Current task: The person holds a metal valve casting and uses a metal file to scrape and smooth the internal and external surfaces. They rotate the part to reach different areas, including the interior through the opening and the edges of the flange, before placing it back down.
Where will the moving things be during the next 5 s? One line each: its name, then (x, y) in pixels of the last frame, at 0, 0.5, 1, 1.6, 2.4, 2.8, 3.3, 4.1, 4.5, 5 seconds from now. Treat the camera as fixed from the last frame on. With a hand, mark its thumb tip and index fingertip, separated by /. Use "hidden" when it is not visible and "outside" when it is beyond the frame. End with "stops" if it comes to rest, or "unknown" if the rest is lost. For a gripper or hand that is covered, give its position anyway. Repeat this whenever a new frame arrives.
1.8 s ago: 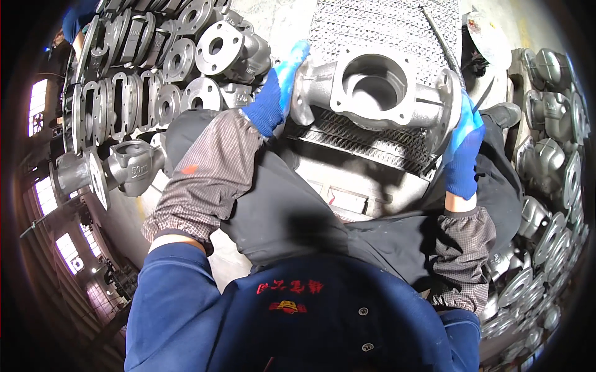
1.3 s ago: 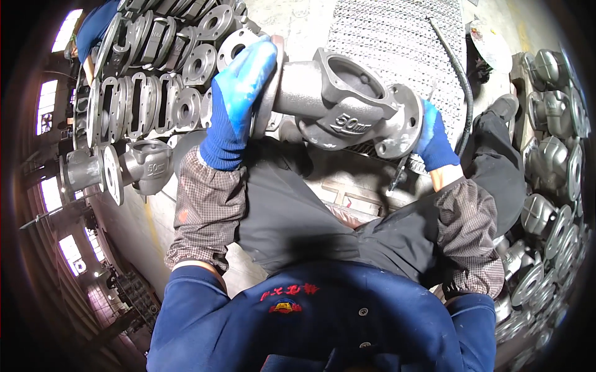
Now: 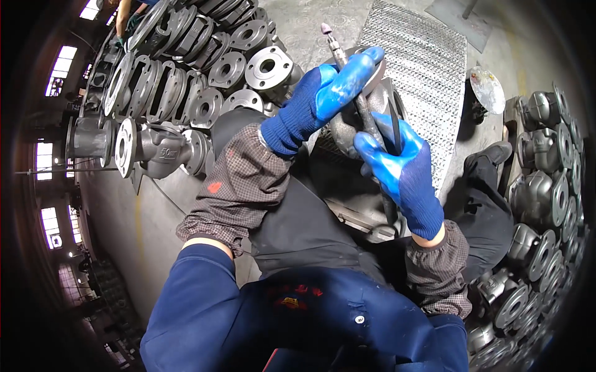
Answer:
grey metal flanged valve casting: (359, 116) (390, 121) (365, 116) (370, 114) (368, 115) (369, 114) stops
pencil grinder with black hose: (359, 100) (345, 116) (423, 125) (397, 115) (396, 116) (396, 116) (395, 116) (397, 118) (395, 121) (403, 116)
thin metal file: (396, 130) (330, 201) (430, 132) (401, 121) (400, 125) (402, 125) (402, 127) (403, 127) (400, 129) (409, 131)
left hand: (365, 69)/(383, 55) (359, 69)/(374, 60) (331, 72)/(329, 48) (333, 71)/(329, 47) (329, 73)/(324, 52) (332, 72)/(329, 49) (331, 71)/(331, 47) (333, 71)/(331, 49) stops
right hand: (362, 140)/(367, 126) (358, 114)/(330, 147) (431, 141)/(422, 118) (411, 122)/(401, 115) (408, 129)/(408, 119) (409, 125)/(409, 119) (411, 128)/(410, 122) (410, 125)/(404, 116) (409, 128)/(403, 119) (410, 132)/(406, 113)

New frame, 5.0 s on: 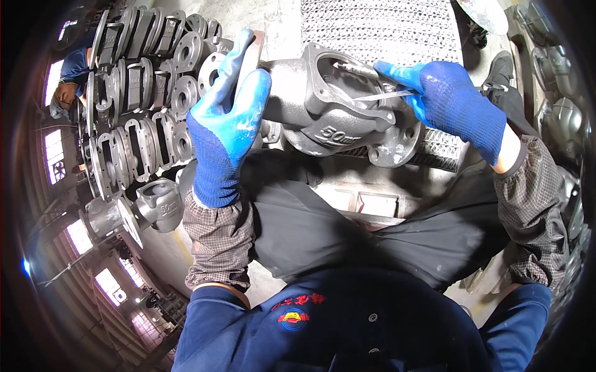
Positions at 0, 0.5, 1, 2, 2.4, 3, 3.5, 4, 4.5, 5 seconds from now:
grey metal flanged valve casting: (335, 105) (330, 106) (332, 105) (326, 103) (318, 103) (317, 102) (314, 103) (316, 102) (313, 100) (318, 103)
pencil grinder with black hose: (384, 76) (379, 78) (383, 78) (376, 75) (366, 74) (363, 73) (362, 74) (361, 72) (362, 74) (368, 74)
thin metal file: (399, 94) (394, 95) (396, 91) (389, 86) (379, 82) (378, 84) (375, 83) (374, 74) (375, 82) (380, 80)
left hand: (261, 74)/(246, 42) (259, 79)/(243, 55) (258, 78)/(242, 51) (247, 78)/(234, 54) (245, 81)/(231, 57) (244, 82)/(231, 59) (244, 82)/(228, 57) (239, 80)/(231, 59) (239, 82)/(230, 59) (245, 84)/(231, 61)
right hand: (400, 96)/(387, 71) (398, 96)/(382, 71) (396, 94)/(382, 72) (395, 85)/(379, 72) (391, 79)/(379, 72) (390, 81)/(373, 71) (389, 81)/(385, 77) (379, 69)/(367, 65) (381, 79)/(370, 67) (391, 80)/(378, 70)

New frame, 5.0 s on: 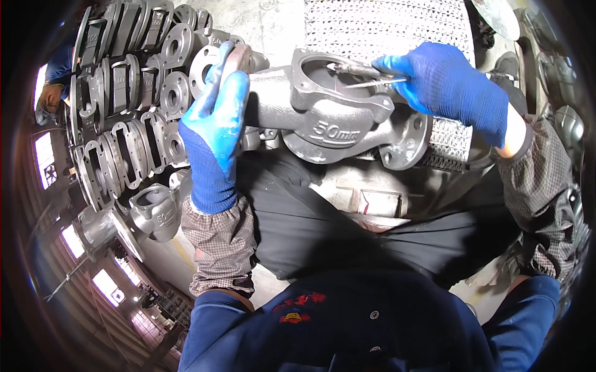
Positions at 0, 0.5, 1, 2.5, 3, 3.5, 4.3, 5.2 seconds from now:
grey metal flanged valve casting: (332, 108) (352, 139) (374, 114) (330, 77) (338, 48) (422, 55) (444, 72) (444, 72)
pencil grinder with black hose: (380, 73) (454, 133) (443, 111) (451, 99) (465, 108) (478, 105) (418, 179) (472, 103)
thin metal file: (393, 81) (480, 110) (479, 82) (480, 64) (453, 165) (467, 187) (465, 207) (525, 176)
left hand: (247, 85)/(229, 57) (260, 118)/(269, 89) (309, 83)/(324, 41) (292, 73)/(271, 18) (297, 8)/(228, 5) (419, 17)/outside (464, 223)/(472, 192) (493, 129)/(490, 124)
right hand: (405, 82)/(390, 69) (452, 111)/(443, 108) (454, 83)/(444, 82) (459, 65)/(442, 61) (485, 91)/(460, 79) (527, 113)/(488, 91) (445, 239)/(408, 218) (490, 168)/(479, 145)

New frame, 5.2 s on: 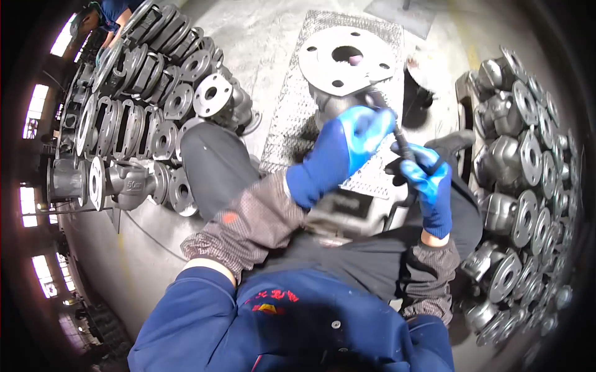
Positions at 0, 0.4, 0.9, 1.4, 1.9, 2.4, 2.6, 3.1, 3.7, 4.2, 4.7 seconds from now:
grey metal flanged valve casting: (345, 84) (356, 63) (343, 100) (351, 140) (352, 173) (252, 113) (265, 119) (436, 298) (450, 345) (472, 295) (469, 306)
pencil grinder with black hose: (393, 126) (421, 94) (391, 86) stops
thin metal file: (438, 163) (421, 66) (417, 89) (443, 152) (437, 185) (275, 47) (334, 94) (496, 349) outside (465, 333) (464, 344)
left hand: (377, 104)/(385, 113) (389, 86)/(375, 57) (302, 48)/(309, 49) (344, 102)/(352, 95) (333, 152)/(340, 128) (226, 102)/(232, 91) (245, 121)/(240, 93) (352, 213)/(399, 170) (463, 344)/(472, 321) (479, 307)/(490, 302) (470, 287)/(481, 297)
right hand: (401, 157)/(394, 147) (405, 72)/(407, 76) (396, 90)/(392, 83) (414, 155)/(418, 134) (414, 171)/(412, 161) (267, 72)/(267, 71) (308, 90)/(305, 88) (496, 339)/(509, 324) (456, 358)/(464, 351) (470, 322)/(473, 319) (466, 337)/(469, 334)

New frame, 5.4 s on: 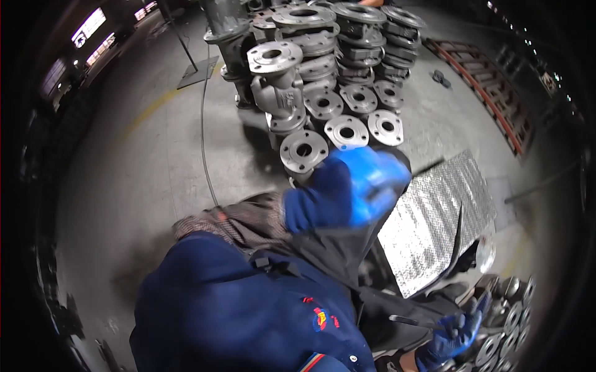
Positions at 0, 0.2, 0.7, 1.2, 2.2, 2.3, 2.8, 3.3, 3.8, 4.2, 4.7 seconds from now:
grey metal flanged valve casting: (278, 91) (285, 81) (295, 103) (300, 107) (408, 122) (435, 142) (445, 198) (434, 217) (433, 214) (436, 243) (421, 255)
thin metal file: (414, 322) (407, 269) (343, 138) (320, 139) (472, 173) (483, 177) (473, 219) (436, 262) (477, 238) (482, 261) (470, 275)
left hand: (387, 187)/(401, 172) (310, 77)/(300, 56) (299, 97)/(308, 73) (297, 62)/(296, 52) (420, 86)/(426, 78) (447, 107)/(454, 101) (464, 176)/(466, 172) (436, 188)/(445, 187) (450, 165)/(446, 181) (458, 211)/(457, 212) (446, 227)/(445, 224)
right hand: (480, 318)/(484, 297) (463, 233)/(449, 209) (348, 89)/(338, 92) (327, 98)/(325, 92) (451, 145)/(452, 138) (476, 166)/(472, 160) (470, 213)/(468, 208) (458, 226)/(457, 218) (473, 234)/(465, 229) (469, 258)/(467, 249) (458, 267)/(453, 264)

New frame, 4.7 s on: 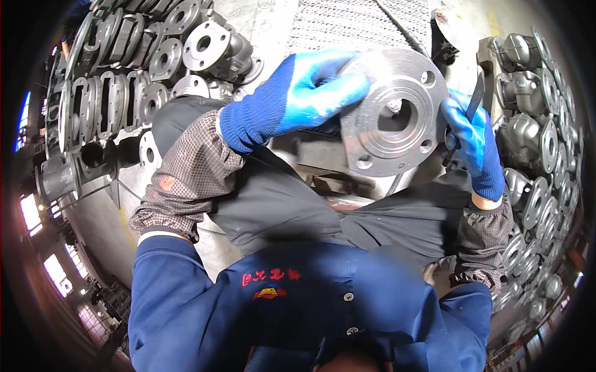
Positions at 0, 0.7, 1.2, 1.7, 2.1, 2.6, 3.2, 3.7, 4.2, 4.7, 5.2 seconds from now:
grey metal flanged valve casting: (386, 112) (364, 105) (342, 111) (313, 52) (284, 59) (282, 59) (285, 67) (297, 67) (313, 76) (321, 94) (325, 90)
thin metal file: (473, 104) (478, 104) (439, 106) (415, 62) (396, 134) (382, 98) (382, 104) (399, 127) (428, 172) (396, 187) (465, 124)
left hand: (365, 87)/(365, 72) (361, 162)/(349, 143) (303, 90)/(303, 55) (278, 71)/(271, 7) (230, 82)/(211, 44) (228, 80)/(213, 49) (234, 43)/(215, 33) (253, 74)/(223, 32) (270, 116)/(250, 45) (285, 151)/(257, 84) (283, 153)/(249, 87)
right hand: (446, 107)/(435, 100) (453, 117)/(434, 94) (401, 109)/(394, 80) (396, 21)/(376, 20) (381, 67)/(372, 80) (374, 52)/(362, 63) (375, 61)/(367, 76) (389, 90)/(381, 107) (432, 132)/(422, 126) (401, 163)/(393, 155) (470, 97)/(465, 90)

